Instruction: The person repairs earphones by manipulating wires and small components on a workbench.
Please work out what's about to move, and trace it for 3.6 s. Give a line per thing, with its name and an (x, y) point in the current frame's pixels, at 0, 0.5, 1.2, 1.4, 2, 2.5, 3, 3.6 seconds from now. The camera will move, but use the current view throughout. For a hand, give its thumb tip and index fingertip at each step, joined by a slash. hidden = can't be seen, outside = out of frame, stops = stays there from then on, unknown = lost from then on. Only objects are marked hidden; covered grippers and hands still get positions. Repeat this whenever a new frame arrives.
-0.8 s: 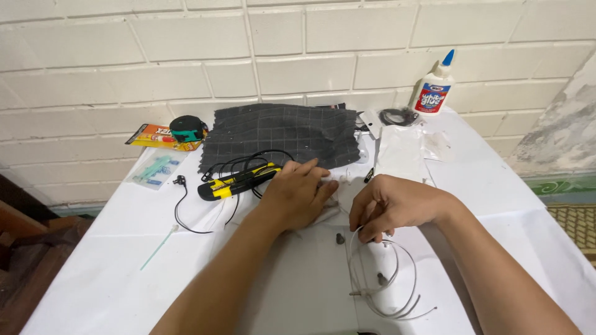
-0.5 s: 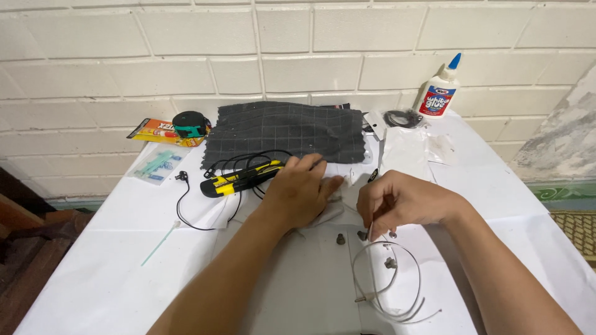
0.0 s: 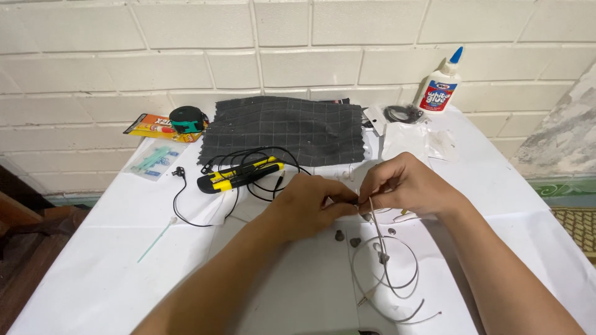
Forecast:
thin silver-grey cable: (384, 265) (381, 267) (348, 155) (299, 124) (275, 154) (166, 193) (149, 195) (154, 194)
small black inline remote casing: hidden hidden (314, 204) (314, 204) (314, 204) (314, 205) (314, 206) (333, 159)
left hand: (353, 208)/(358, 202) (319, 198)/(319, 198) (301, 155)/(308, 162) (180, 81)/(192, 102) (168, 143)/(134, 140) (329, 200)/(328, 184) (267, 199)/(275, 183) (266, 167)/(262, 179)
right hand: (360, 215)/(361, 204) (356, 214)/(356, 206) (389, 159)/(382, 155) (412, 155)/(402, 154) (405, 168)/(397, 164) (327, 198)/(324, 188) (324, 201)/(316, 197) (347, 167)/(343, 155)

